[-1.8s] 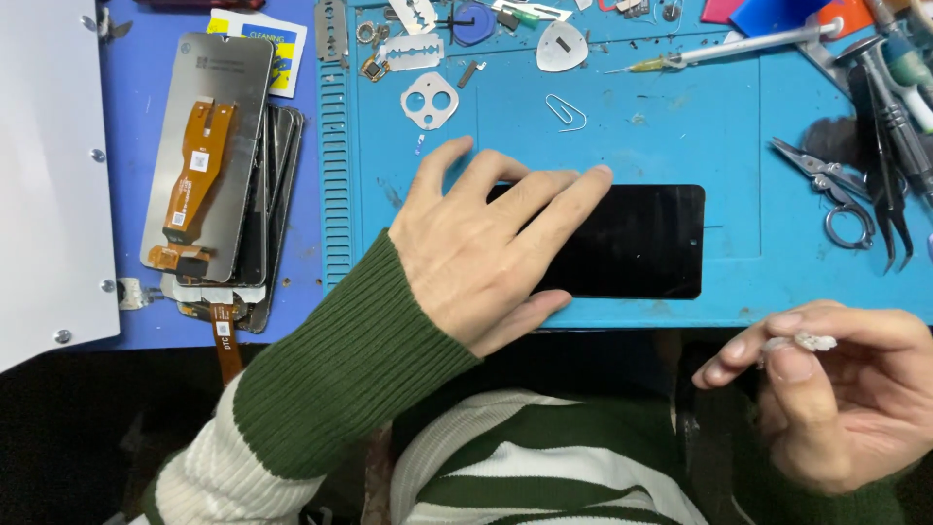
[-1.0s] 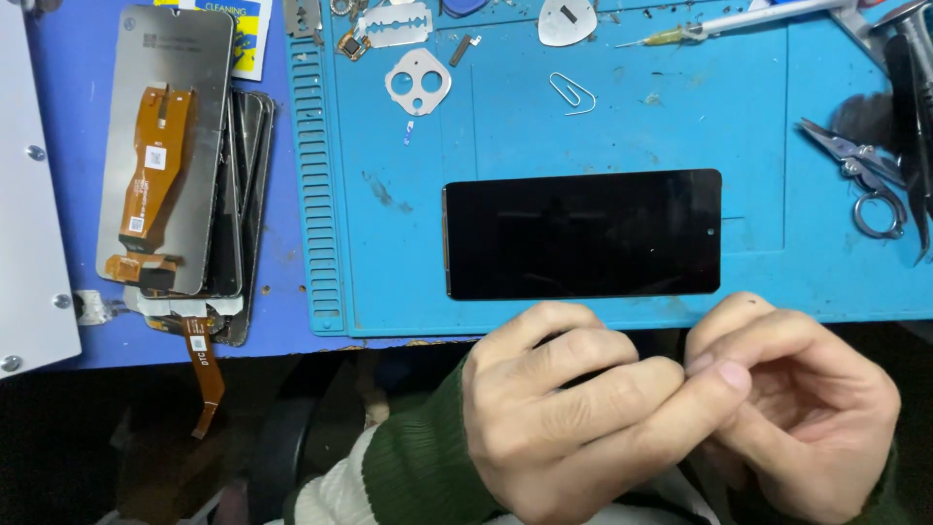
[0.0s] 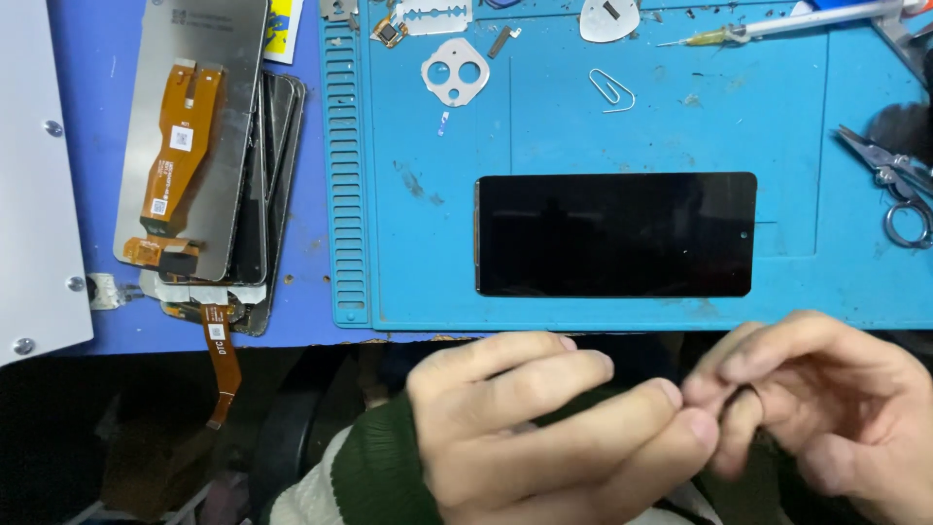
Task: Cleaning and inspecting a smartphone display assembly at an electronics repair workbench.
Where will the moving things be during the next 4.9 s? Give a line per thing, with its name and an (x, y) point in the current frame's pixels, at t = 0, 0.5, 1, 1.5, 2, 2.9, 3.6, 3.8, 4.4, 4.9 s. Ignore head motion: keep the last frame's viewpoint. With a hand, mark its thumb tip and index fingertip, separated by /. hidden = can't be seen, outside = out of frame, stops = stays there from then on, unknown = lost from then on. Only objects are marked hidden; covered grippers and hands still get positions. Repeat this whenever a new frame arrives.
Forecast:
small white cleaning wad: hidden (774, 292) (640, 228) (642, 235) (645, 243) (658, 245) (645, 234) (670, 251) (684, 246) (690, 249)
left hand: (684, 443)/(703, 432) (648, 341)/(643, 225) (640, 300)/(602, 140) (630, 301)/(595, 130) (638, 305)/(600, 129) (639, 301)/(604, 126) (648, 292)/(600, 131) (652, 290)/(601, 132) (657, 286)/(603, 133) (655, 290)/(608, 140)
right hand: (770, 452)/(733, 386) (764, 313)/(823, 268) (655, 272)/(649, 235) (660, 284)/(641, 200) (680, 316)/(658, 238) (698, 318)/(673, 234) (670, 320)/(671, 224) (691, 342)/(683, 242) (738, 333)/(730, 271) (727, 258)/(707, 237)

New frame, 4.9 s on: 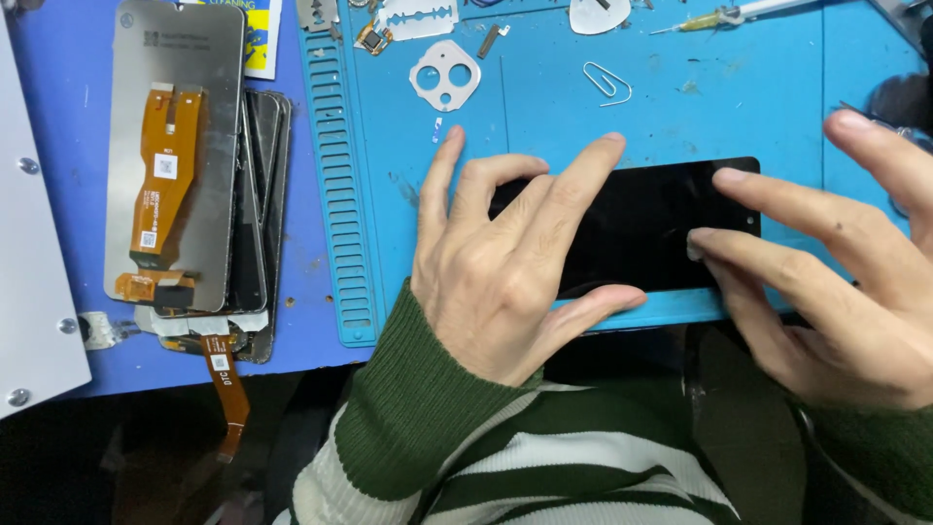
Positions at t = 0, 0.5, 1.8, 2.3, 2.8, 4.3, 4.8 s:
small white cleaning wad: (695, 248) (677, 253) (666, 211) (666, 227) (699, 252) (706, 231) (695, 215)
right hand: (727, 251)/(708, 231) (692, 249)/(700, 235) (671, 309)/(677, 192) (672, 309)/(673, 211) (689, 334)/(693, 234) (717, 312)/(704, 218) (700, 280)/(692, 199)

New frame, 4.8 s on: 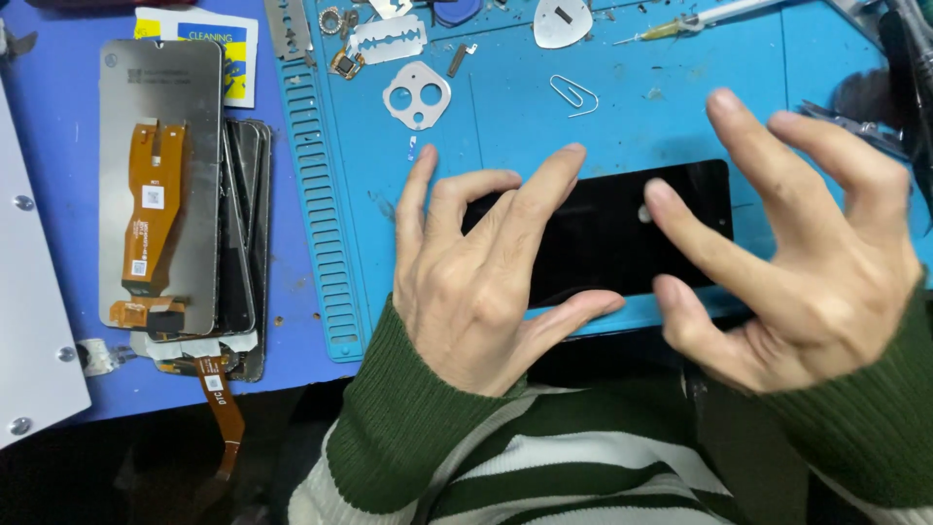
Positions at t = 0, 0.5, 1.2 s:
small white cleaning wad: (647, 213) (630, 217) (661, 252)
right hand: (666, 275)/(653, 198) (647, 278)/(643, 197) (680, 319)/(663, 236)

